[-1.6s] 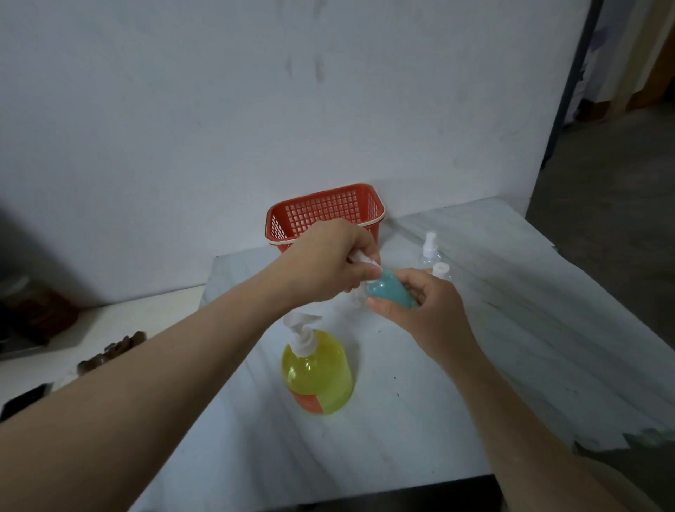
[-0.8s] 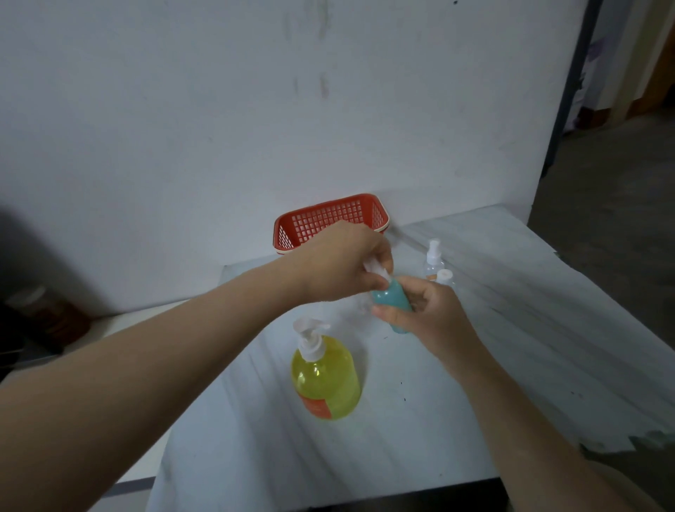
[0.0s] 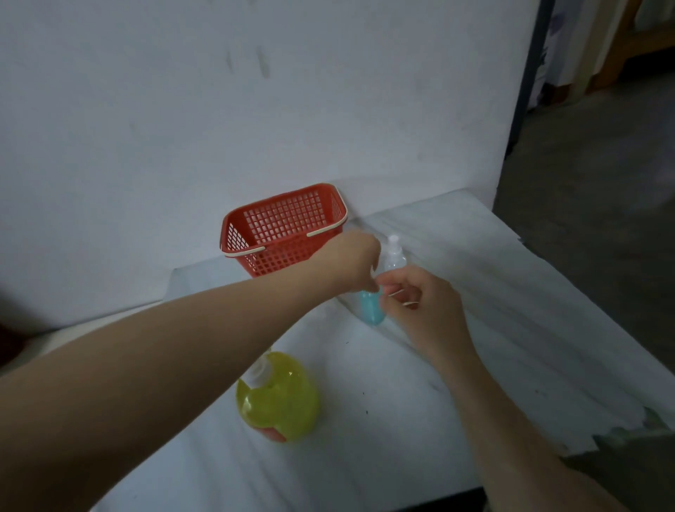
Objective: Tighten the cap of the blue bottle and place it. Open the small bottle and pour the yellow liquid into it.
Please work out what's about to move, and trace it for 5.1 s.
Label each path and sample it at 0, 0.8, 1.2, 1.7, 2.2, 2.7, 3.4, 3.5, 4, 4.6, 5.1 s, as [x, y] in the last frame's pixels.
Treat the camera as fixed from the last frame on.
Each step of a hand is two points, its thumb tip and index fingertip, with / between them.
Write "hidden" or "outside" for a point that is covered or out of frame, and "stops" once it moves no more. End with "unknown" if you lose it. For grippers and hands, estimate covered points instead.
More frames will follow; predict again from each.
small clear plastic bottle: hidden [316, 277] [269, 327] [264, 424] [250, 428] [246, 437] [272, 427] [294, 402] [328, 356] [310, 361] [298, 368]
small white bottle cap: hidden [312, 252] [264, 282] [245, 349] [223, 382] [219, 397] [222, 382] [223, 377] [229, 360] [234, 347] hidden
left hand: [382, 281]/[375, 260] [312, 255]/[309, 250] [259, 290]/[264, 271] [264, 370]/[226, 361] [226, 412]/[235, 377] [219, 417]/[219, 405] [234, 394]/[217, 387] [221, 373]/[195, 362] [243, 342]/[242, 334] [238, 316]/[246, 311] [247, 314]/[264, 320]
right hand: [384, 298]/[376, 281] [309, 295]/[323, 250] [271, 332]/[253, 304] [261, 417]/[259, 367] [252, 425]/[256, 357] [248, 435]/[250, 372] [277, 425]/[279, 374] [287, 415]/[290, 368] [326, 371]/[325, 346] [308, 382]/[304, 350] [293, 384]/[290, 352]

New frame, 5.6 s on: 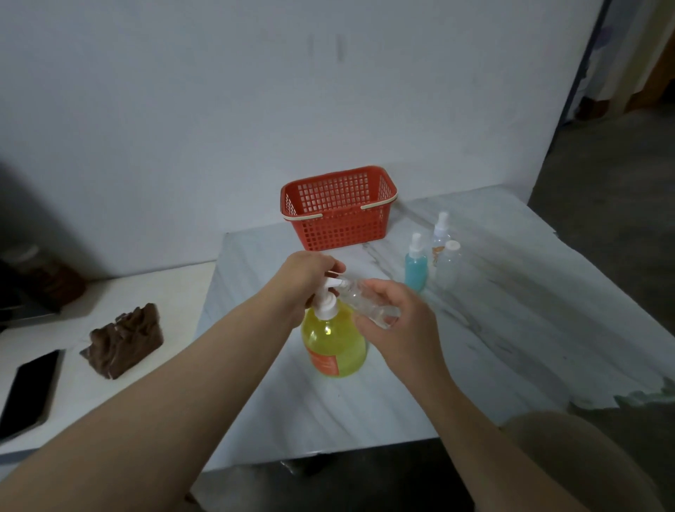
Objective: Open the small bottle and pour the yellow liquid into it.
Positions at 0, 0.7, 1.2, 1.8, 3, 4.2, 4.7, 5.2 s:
left hand: [331, 268]/[346, 271] [322, 285]/[349, 278] [321, 274]/[346, 271] [324, 286]/[350, 280] [325, 286]/[350, 278] [322, 282]/[350, 274] [327, 270]/[349, 262] [325, 283]/[352, 278]

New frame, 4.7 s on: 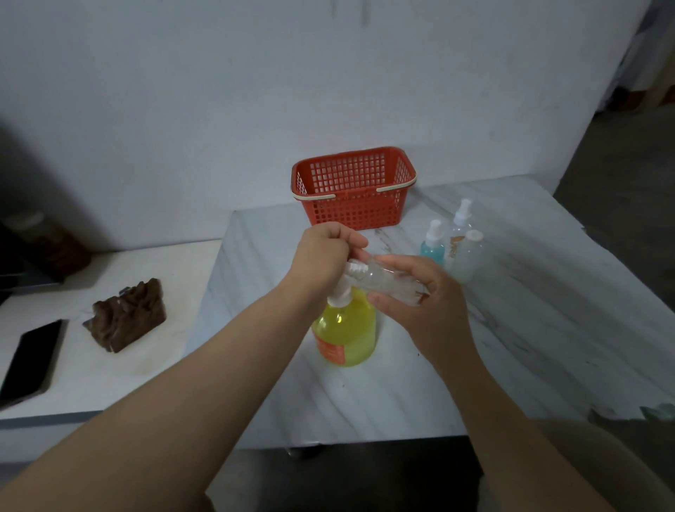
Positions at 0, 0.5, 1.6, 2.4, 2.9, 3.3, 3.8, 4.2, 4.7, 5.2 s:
left hand: [338, 255]/[364, 247] [336, 268]/[366, 265] [335, 265]/[365, 260] [340, 255]/[368, 249] [333, 269]/[364, 261] [332, 263]/[362, 256] [338, 263]/[364, 254] [335, 267]/[367, 256] [335, 260]/[363, 251] [348, 266]/[367, 255]
right hand: [368, 294]/[377, 255] [365, 299]/[373, 263] [383, 303]/[378, 268] [377, 290]/[389, 255] [370, 292]/[379, 264] [371, 294]/[379, 262] [372, 291]/[378, 260] [371, 288]/[378, 261] [375, 288]/[378, 260] [380, 290]/[381, 260]

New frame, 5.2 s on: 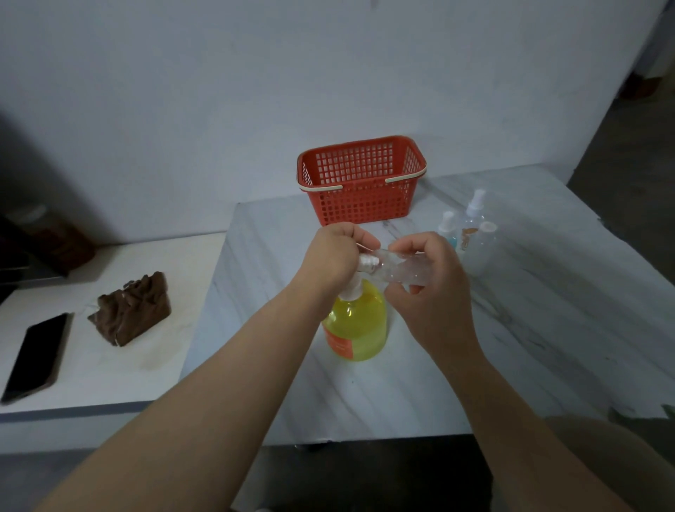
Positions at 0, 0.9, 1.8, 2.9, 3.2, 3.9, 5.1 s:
left hand: [358, 260]/[378, 248] [351, 247]/[377, 242] [343, 258]/[374, 250] [342, 260]/[373, 252] [345, 256]/[374, 250] [346, 254]/[377, 250] [351, 253]/[380, 248]
right hand: [391, 284]/[393, 253] [391, 281]/[391, 251] [382, 282]/[387, 256] [382, 286]/[388, 257] [382, 283]/[388, 253] [385, 284]/[387, 254] [397, 286]/[405, 238]

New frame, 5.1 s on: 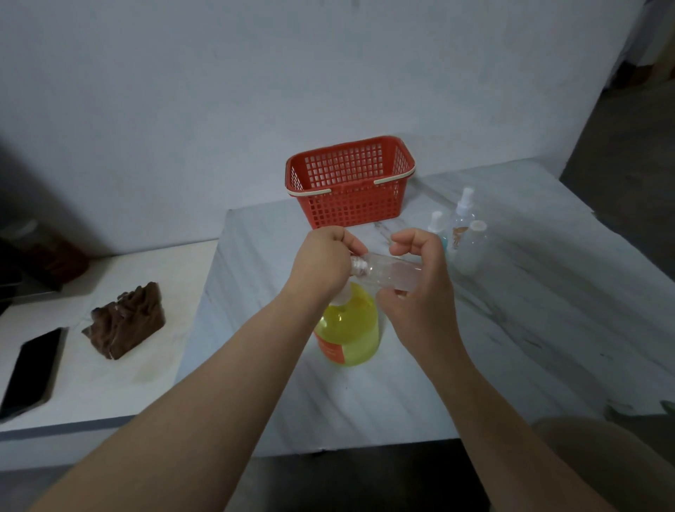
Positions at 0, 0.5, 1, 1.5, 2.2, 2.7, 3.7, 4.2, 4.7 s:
left hand: [338, 258]/[367, 252] [332, 262]/[362, 258] [337, 253]/[365, 248] [332, 265]/[362, 259] [338, 255]/[362, 250] [333, 265]/[364, 257] [333, 262]/[363, 253] [332, 275]/[364, 263] [335, 258]/[363, 250]
right hand: [385, 291]/[391, 242] [372, 288]/[384, 246] [382, 289]/[386, 245] [365, 281]/[379, 249] [371, 288]/[376, 247] [374, 284]/[375, 251] [378, 285]/[378, 246] [366, 281]/[377, 248] [378, 286]/[380, 241]

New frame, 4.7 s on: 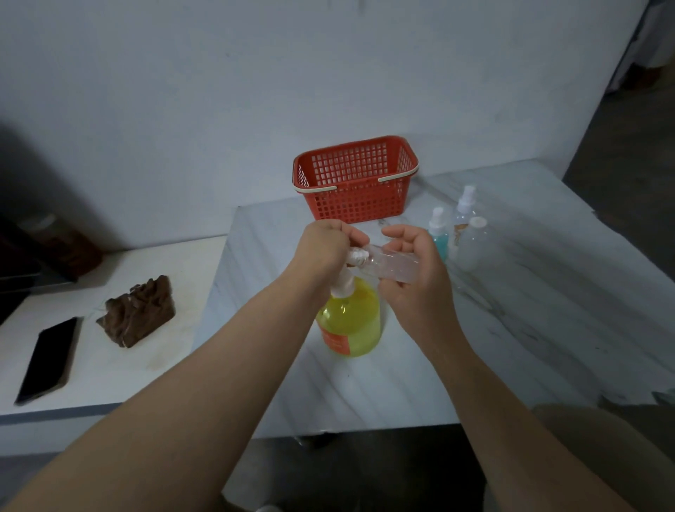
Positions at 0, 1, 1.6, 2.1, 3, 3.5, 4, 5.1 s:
left hand: [339, 250]/[366, 242] [343, 267]/[365, 249] [342, 259]/[365, 244] [335, 261]/[362, 254] [342, 262]/[365, 248] [340, 267]/[364, 253] [346, 259]/[368, 250] [348, 252]/[364, 247]
right hand: [380, 276]/[382, 233] [380, 284]/[379, 237] [379, 283]/[386, 252] [370, 282]/[386, 247] [367, 282]/[384, 238] [369, 282]/[384, 241] [377, 277]/[388, 237] [375, 278]/[389, 237]

